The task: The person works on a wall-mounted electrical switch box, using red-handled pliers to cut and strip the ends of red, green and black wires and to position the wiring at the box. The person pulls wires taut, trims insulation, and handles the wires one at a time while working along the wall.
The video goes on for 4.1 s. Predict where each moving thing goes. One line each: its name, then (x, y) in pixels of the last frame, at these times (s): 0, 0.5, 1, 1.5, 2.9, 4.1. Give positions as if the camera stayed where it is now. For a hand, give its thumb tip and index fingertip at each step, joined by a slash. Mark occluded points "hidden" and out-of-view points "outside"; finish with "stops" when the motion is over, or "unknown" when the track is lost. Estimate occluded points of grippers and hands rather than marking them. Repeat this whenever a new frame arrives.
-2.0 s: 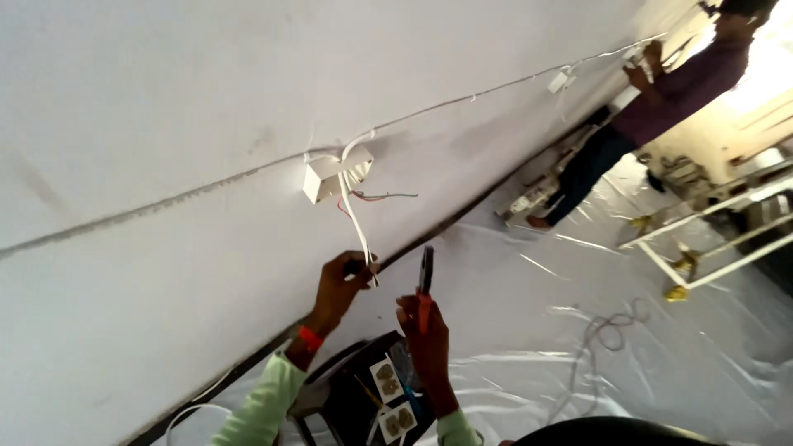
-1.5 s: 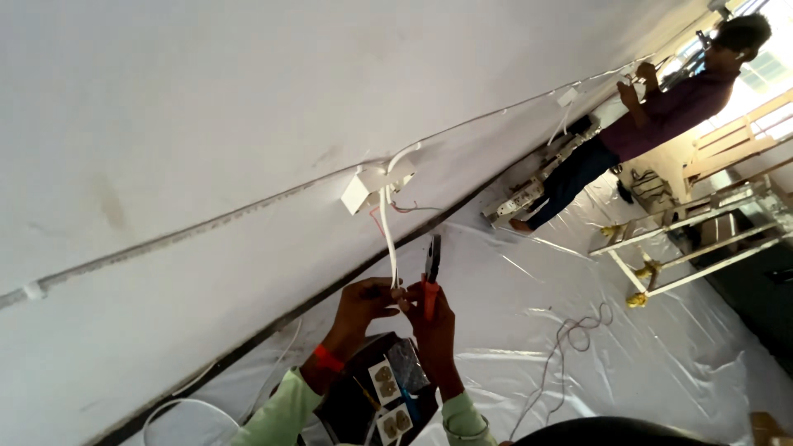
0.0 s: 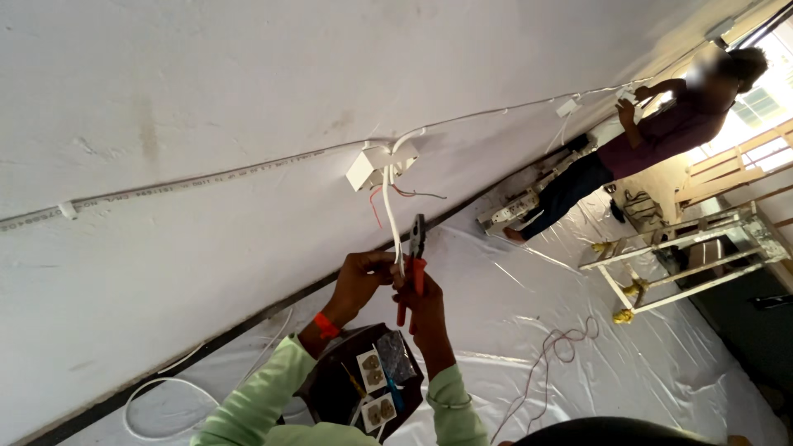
red-handled pliers: (415, 263) (423, 261) (421, 263) (427, 260) (480, 169) (450, 282)
white cable sheath: (395, 232) (393, 230) (394, 232) (384, 230) (347, 201) (374, 200)
red, green and black wires: hidden hidden hidden hidden (422, 188) (419, 224)
left hand: (395, 269)/(401, 262) (398, 266)/(402, 260) (403, 271)/(410, 259) (391, 264)/(390, 263) (314, 214)/(316, 213) (372, 212)/(382, 203)
right hand: (397, 277)/(397, 280) (411, 275)/(407, 272) (415, 280)/(410, 278) (407, 281)/(407, 274) (462, 169)/(463, 171) (453, 315)/(428, 291)

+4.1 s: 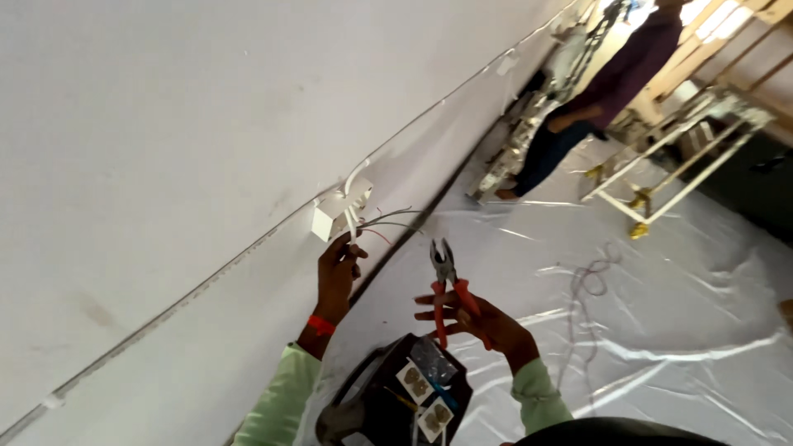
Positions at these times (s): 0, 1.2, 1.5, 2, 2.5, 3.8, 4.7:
red-handled pliers: (447, 282) (383, 260) (380, 257) (370, 262) (382, 262) stops
white cable sheath: (351, 234) (353, 240) (353, 246) (361, 253) (355, 265) (358, 255) (358, 266)
left hand: (354, 246)/(359, 233) (366, 246)/(352, 229) (368, 249)/(350, 244) (370, 256)/(361, 261) (365, 261)/(361, 260) (355, 262)/(358, 266) (363, 270)/(355, 272)
right hand: (462, 314)/(432, 299) (403, 277)/(372, 265) (397, 273)/(369, 263) (388, 297)/(374, 287) (393, 280)/(389, 269) (398, 275)/(391, 249) (394, 279)/(399, 272)

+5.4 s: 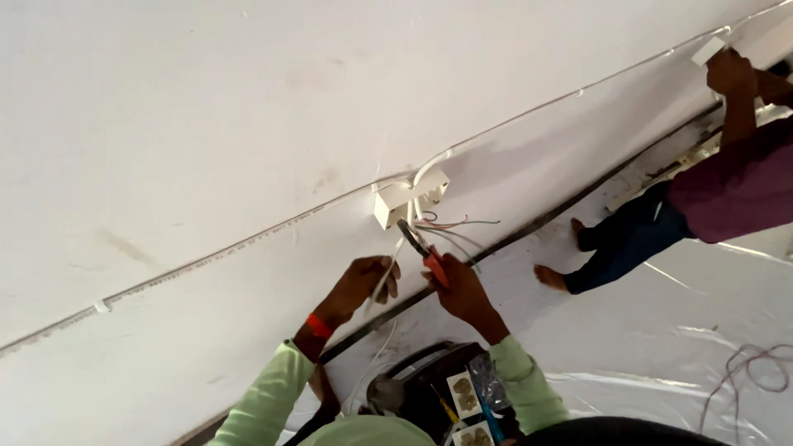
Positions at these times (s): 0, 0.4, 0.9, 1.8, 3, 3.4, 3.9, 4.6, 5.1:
red-handled pliers: (425, 255) (415, 262) (436, 300) (451, 230) (482, 238) (487, 245) (509, 247) (421, 284) (406, 278)
white cable sheath: (384, 276) (387, 261) (373, 250) (385, 240) (419, 225) (420, 230) (413, 233) (396, 240) (385, 264)
red, green and black wires: (446, 238) (446, 238) (446, 238) (429, 241) (459, 249) (468, 250) (491, 239) (514, 222) (514, 222)
left hand: (389, 258)/(396, 278) (382, 268)/(377, 268) (366, 252)/(373, 253) (417, 223)/(417, 222) (450, 232)/(455, 223) (448, 234)/(453, 227) (442, 230)/(449, 222) (416, 231)/(420, 224) (412, 253)/(413, 245)
right hand: (426, 275)/(432, 267) (423, 282)/(408, 282) (436, 328)/(424, 298) (427, 245)/(437, 228) (455, 258)/(467, 234) (459, 265)/(462, 256) (490, 260)/(494, 243) (430, 314)/(405, 303) (408, 304)/(391, 287)

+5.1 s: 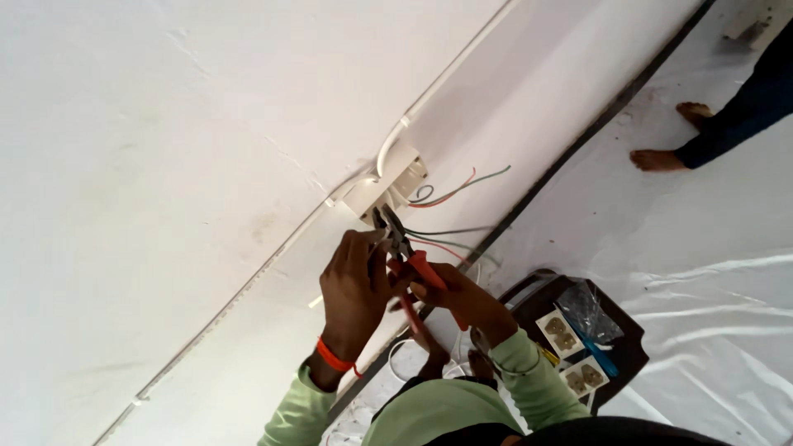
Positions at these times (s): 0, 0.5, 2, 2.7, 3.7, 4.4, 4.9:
red-handled pliers: (408, 259) (416, 249) (445, 244) (453, 248) (459, 236) (423, 223) (431, 222)
white cable sheath: (353, 270) (380, 246) hidden (431, 242) (440, 228) (385, 219) (381, 219)
left hand: (385, 245)/(381, 238) (380, 254)/(376, 248) (408, 198)/(407, 193) (411, 194)/(408, 190) (405, 208)/(408, 193) (380, 229)/(383, 220) (378, 230)/(384, 224)
right hand: (414, 289)/(397, 271) (412, 272)/(416, 251) (441, 270)/(446, 254) (445, 280)/(458, 260) (462, 263)/(447, 240) (447, 239)/(415, 228) (441, 240)/(443, 250)

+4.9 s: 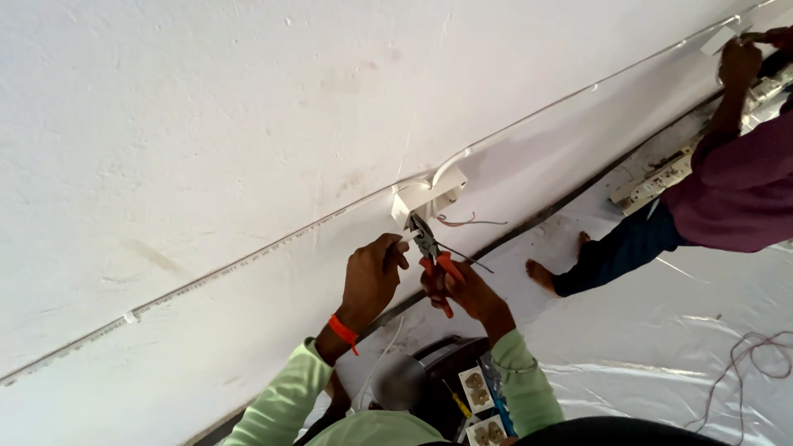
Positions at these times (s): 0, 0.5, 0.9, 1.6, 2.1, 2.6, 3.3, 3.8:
red-handled pliers: (434, 256) (439, 261) (418, 331) (450, 333) (479, 264) (464, 251) (489, 287) (433, 338)
red, green and black wires: (465, 256) (465, 256) (465, 256) (446, 258) (368, 234) (380, 234) (388, 237) (389, 239)
short red, green and black wires: (467, 222) (467, 222) (467, 222) (467, 222) (475, 221) (464, 210) (467, 204) (471, 205)
left hand: (400, 246)/(404, 244) (384, 251)/(390, 248) (404, 261)/(398, 241) (441, 227)/(433, 219) (430, 225)/(450, 211) (449, 237)/(456, 209) (446, 219)/(456, 210) (448, 219)/(458, 211)
right hand: (443, 272)/(433, 284) (433, 289)/(434, 272) (417, 353)/(426, 354) (446, 364)/(445, 343) (464, 278)/(482, 251) (451, 274)/(445, 250) (489, 296)/(487, 292) (444, 348)/(422, 339)

